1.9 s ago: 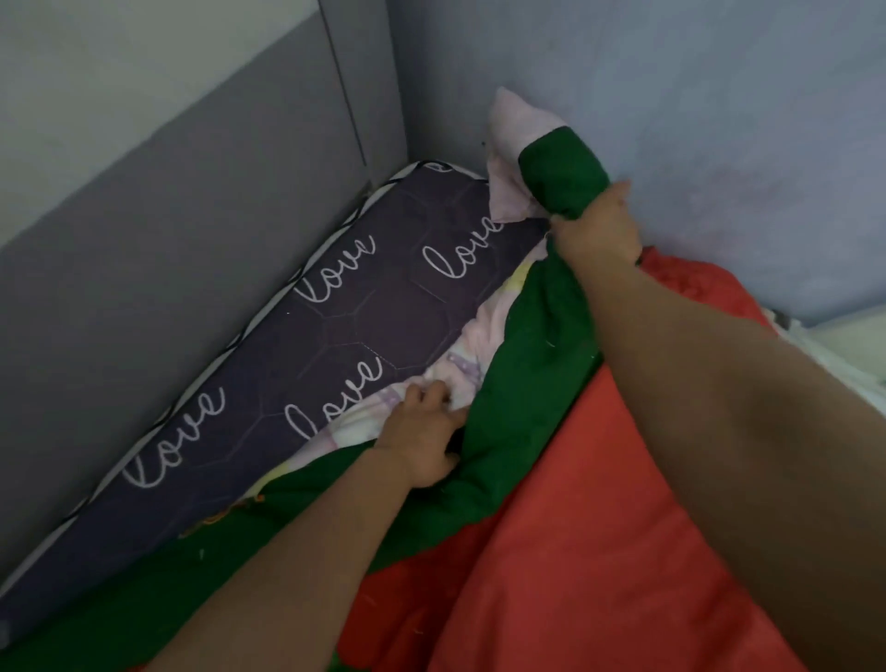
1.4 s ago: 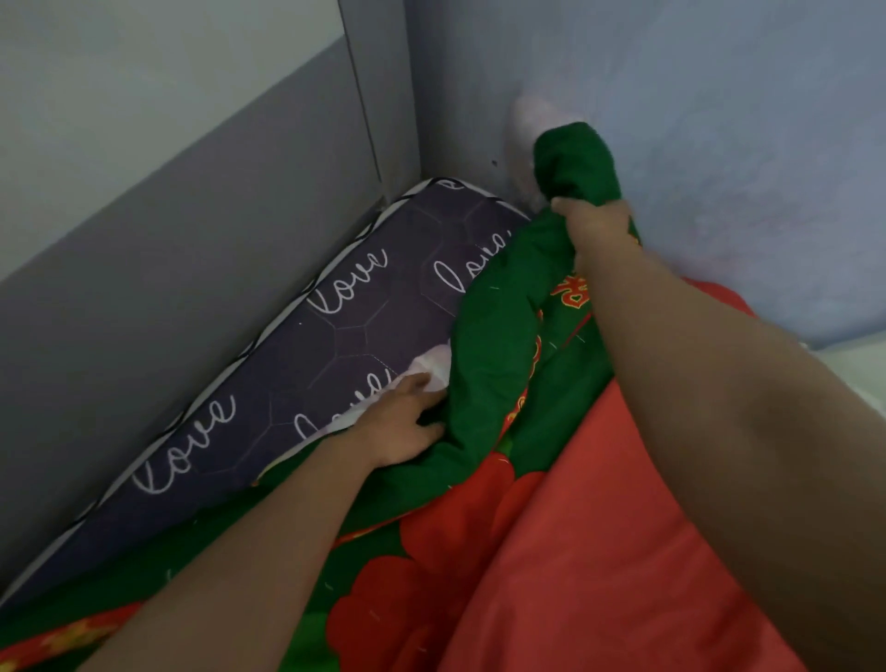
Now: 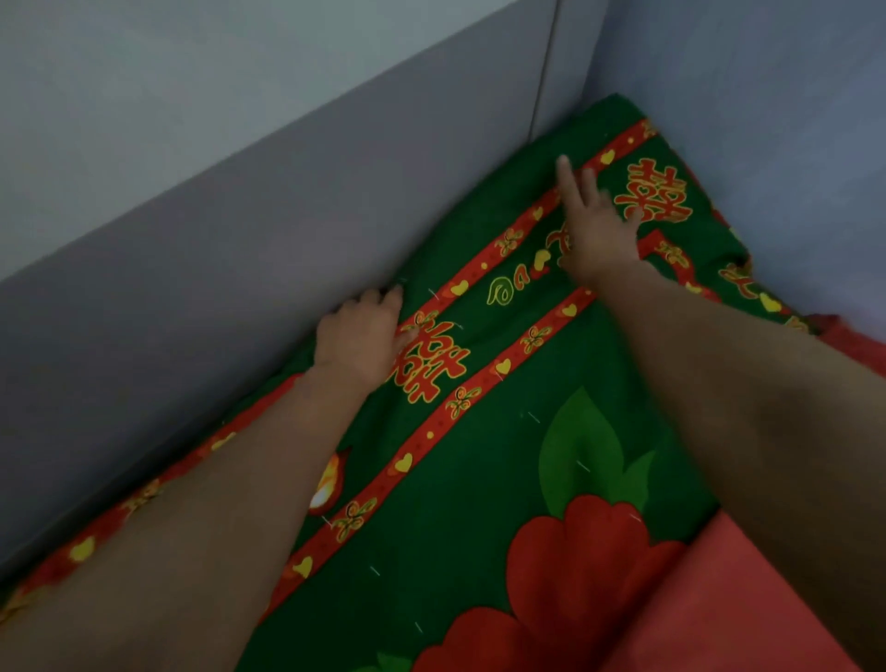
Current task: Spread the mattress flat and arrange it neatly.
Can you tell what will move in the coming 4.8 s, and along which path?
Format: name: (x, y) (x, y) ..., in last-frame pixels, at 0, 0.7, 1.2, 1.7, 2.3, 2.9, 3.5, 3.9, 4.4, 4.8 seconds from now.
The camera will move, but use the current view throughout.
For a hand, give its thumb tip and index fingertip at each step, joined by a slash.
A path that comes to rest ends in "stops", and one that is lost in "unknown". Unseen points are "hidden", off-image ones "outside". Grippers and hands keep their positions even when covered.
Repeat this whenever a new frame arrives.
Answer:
green floral quilted mattress pad: (491, 457) (506, 451) (546, 427) (572, 391) (578, 386) (564, 395) (581, 394) (571, 400) (577, 389) (572, 395)
left hand: (417, 329)/(394, 280) (421, 272)/(424, 293) (509, 299)/(511, 254) (506, 270)/(512, 229) (504, 272)/(512, 234) stops
right hand: (577, 256)/(561, 157) (608, 203)/(631, 171) (598, 155)/(615, 127) (610, 163)/(607, 127) (628, 153)/(635, 108) (603, 164)/(582, 136) (623, 169)/(631, 118) (567, 153)/(573, 146) (605, 163)/(595, 160) (579, 153)/(604, 116)

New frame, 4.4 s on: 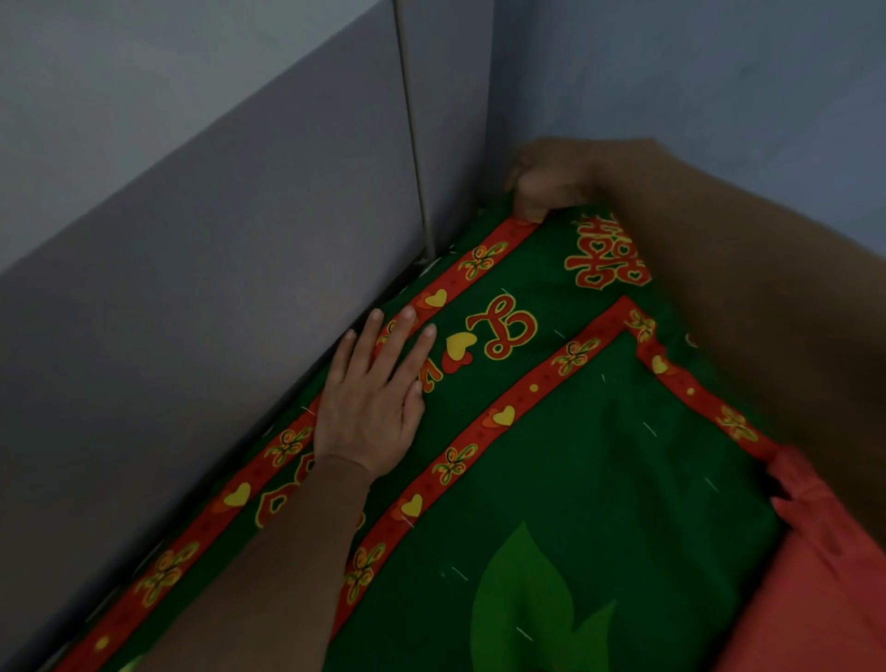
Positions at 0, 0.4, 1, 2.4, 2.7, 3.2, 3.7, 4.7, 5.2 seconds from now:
green floral quilted mattress pad: (533, 478) (528, 476) (517, 484) outside stops
red bed sheet: (817, 589) (817, 589) (817, 589) (817, 589) (817, 589) (817, 589) outside outside outside
left hand: (413, 381)/(421, 325) (411, 380)/(419, 322) (414, 378)/(420, 322) (414, 381)/(423, 325) (414, 391)/(421, 332) (383, 508)/(397, 447) outside outside outside
right hand: (528, 220)/(519, 207) (501, 194)/(527, 142) (493, 187)/(515, 187) (516, 437)/(550, 390) (516, 438)/(548, 393) (525, 479)/(543, 428) outside outside outside

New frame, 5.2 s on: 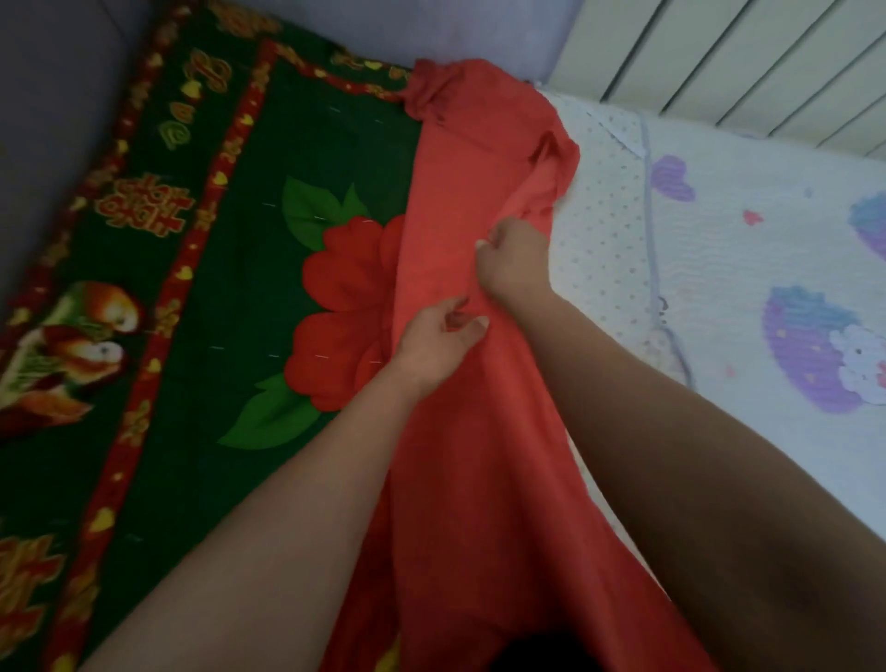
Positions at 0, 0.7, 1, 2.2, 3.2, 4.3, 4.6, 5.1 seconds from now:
red bed sheet: (471, 360) (377, 355) (350, 347) (361, 323) (350, 304) (315, 326) (270, 321) (287, 339)
left hand: (485, 320)/(463, 299) (197, 304)/(207, 297) (148, 336)/(149, 329) (159, 230)/(149, 237) (163, 233)/(155, 245) (150, 270)/(126, 249) (14, 320)/outside (39, 336)/(31, 324)
right hand: (481, 239)/(487, 246) (238, 246)/(241, 245) (257, 275)/(270, 281) (243, 283)/(264, 234) (240, 289)/(263, 235) (195, 196)/(178, 196) (107, 137)/(95, 133) (112, 189)/(99, 167)

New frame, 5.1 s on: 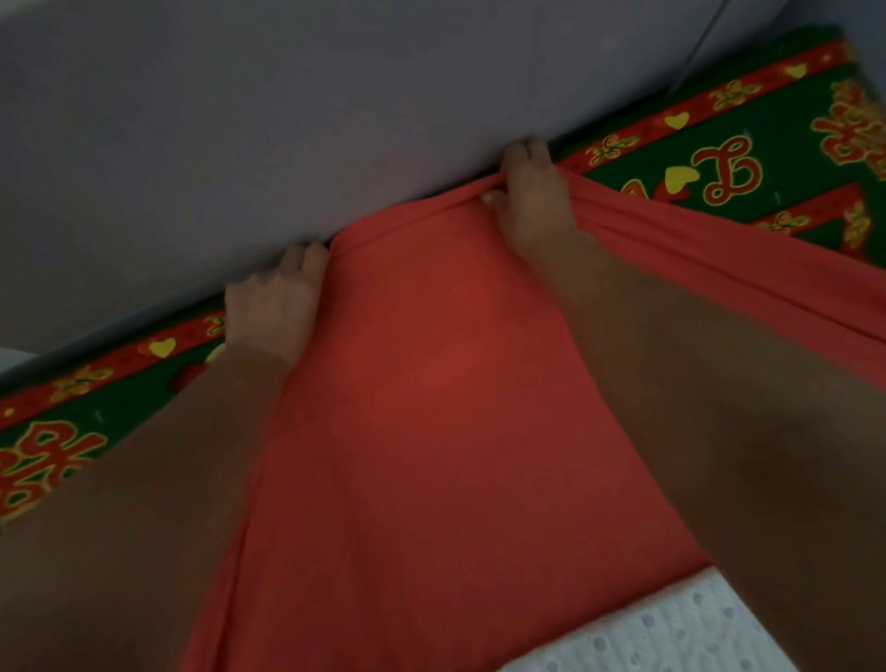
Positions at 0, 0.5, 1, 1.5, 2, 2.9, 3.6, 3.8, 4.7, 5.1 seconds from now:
red bed sheet: (457, 430) (446, 439) (472, 438) (563, 413) (581, 382) (597, 392) (600, 382) (588, 354) (598, 353) (618, 347)
left hand: (294, 289)/(301, 271) (391, 252)/(407, 240) (403, 247)/(419, 198) (515, 238)/(556, 177) (519, 235)/(555, 170) (510, 241)/(556, 172) (559, 229)/(536, 155) (558, 235)/(539, 163) (595, 200)/(619, 153) (648, 160)/(648, 114)
right hand: (489, 196)/(505, 163) (491, 187)/(513, 160) (550, 178)/(546, 152) (669, 246)/(685, 223) (731, 118)/(731, 108) (748, 180)/(767, 174) (768, 126)/(778, 114) outside (679, 130)/(689, 81) (755, 127)/(738, 77)

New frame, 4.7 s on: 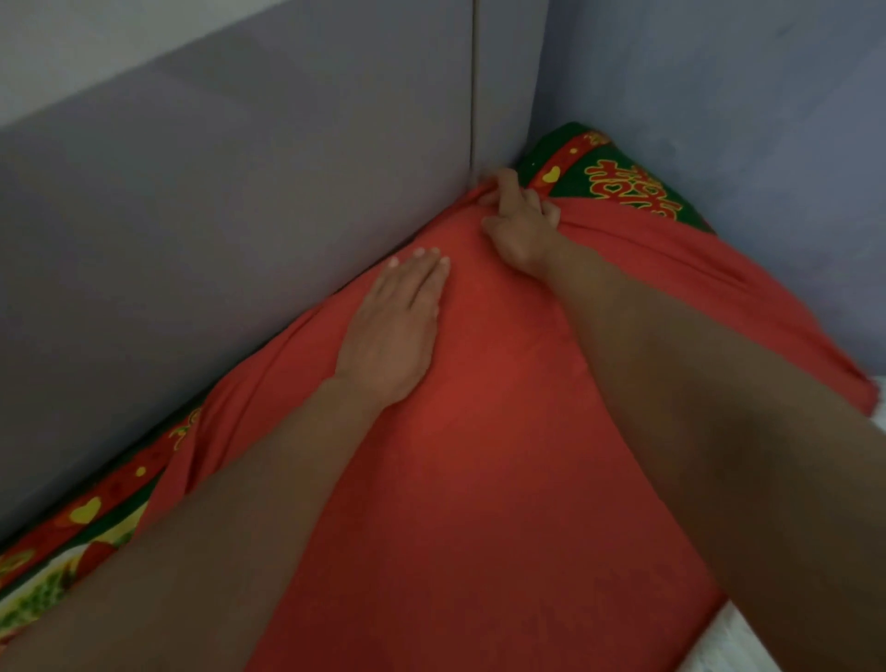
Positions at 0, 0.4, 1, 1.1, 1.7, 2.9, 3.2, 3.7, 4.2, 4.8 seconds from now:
red bed sheet: (491, 450) (517, 431) (527, 411) (532, 412) (549, 393) (540, 429) (543, 427) (552, 424) (545, 413) (551, 380)
left hand: (426, 308)/(435, 260) (469, 257)/(459, 218) (468, 259)/(459, 218) (467, 258)/(458, 218) (467, 259)/(462, 211) (468, 259)/(461, 209) (467, 259)/(462, 209) (468, 259)/(462, 209) (468, 259)/(462, 210) (467, 261)/(459, 215)
right hand: (488, 225)/(483, 185) (546, 208)/(518, 173) (613, 239)/(612, 224) (614, 236)/(608, 227) (668, 105)/(653, 101) (634, 239)/(628, 223) (662, 216)/(672, 204) (641, 197)/(665, 199) (636, 223)/(620, 189) (613, 129)/(615, 135)

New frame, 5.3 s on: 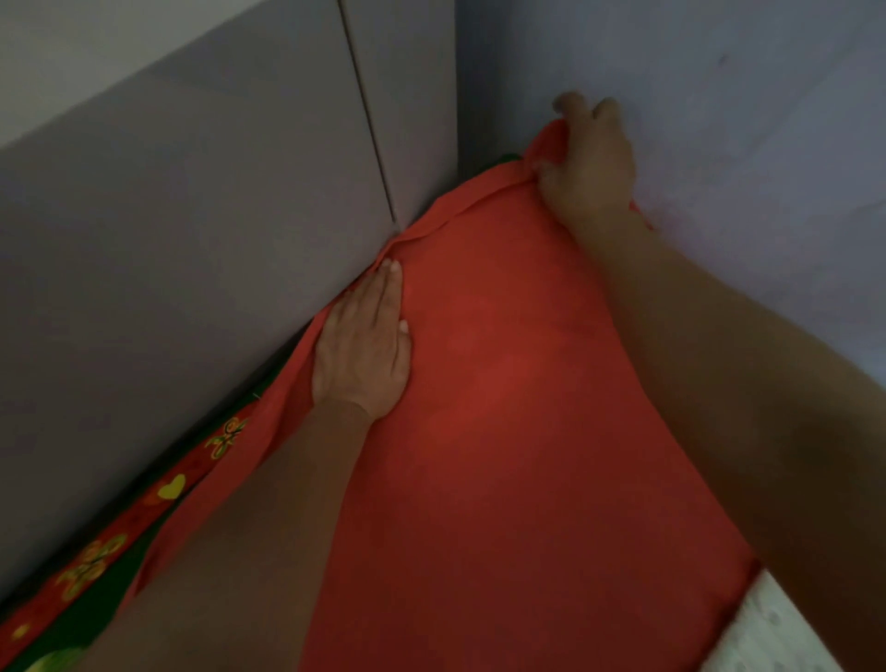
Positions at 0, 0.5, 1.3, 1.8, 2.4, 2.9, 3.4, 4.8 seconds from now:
red bed sheet: (498, 457) (505, 453) (518, 450) (518, 447) (521, 447) (511, 446) (475, 473) (475, 473)
left hand: (399, 321)/(388, 268) (399, 321)/(388, 269) (399, 322)/(388, 268) (399, 322)/(388, 268) (400, 322)/(389, 269) (399, 323)/(390, 269) (401, 322)/(393, 268) (361, 456)/(375, 378)
right hand: (550, 157)/(561, 113) (532, 136)/(530, 132) (523, 176)/(536, 179) (523, 163)/(544, 177) (529, 161)/(541, 164) (454, 189)/(482, 184) (479, 328)/(504, 275) (495, 418)/(532, 369)

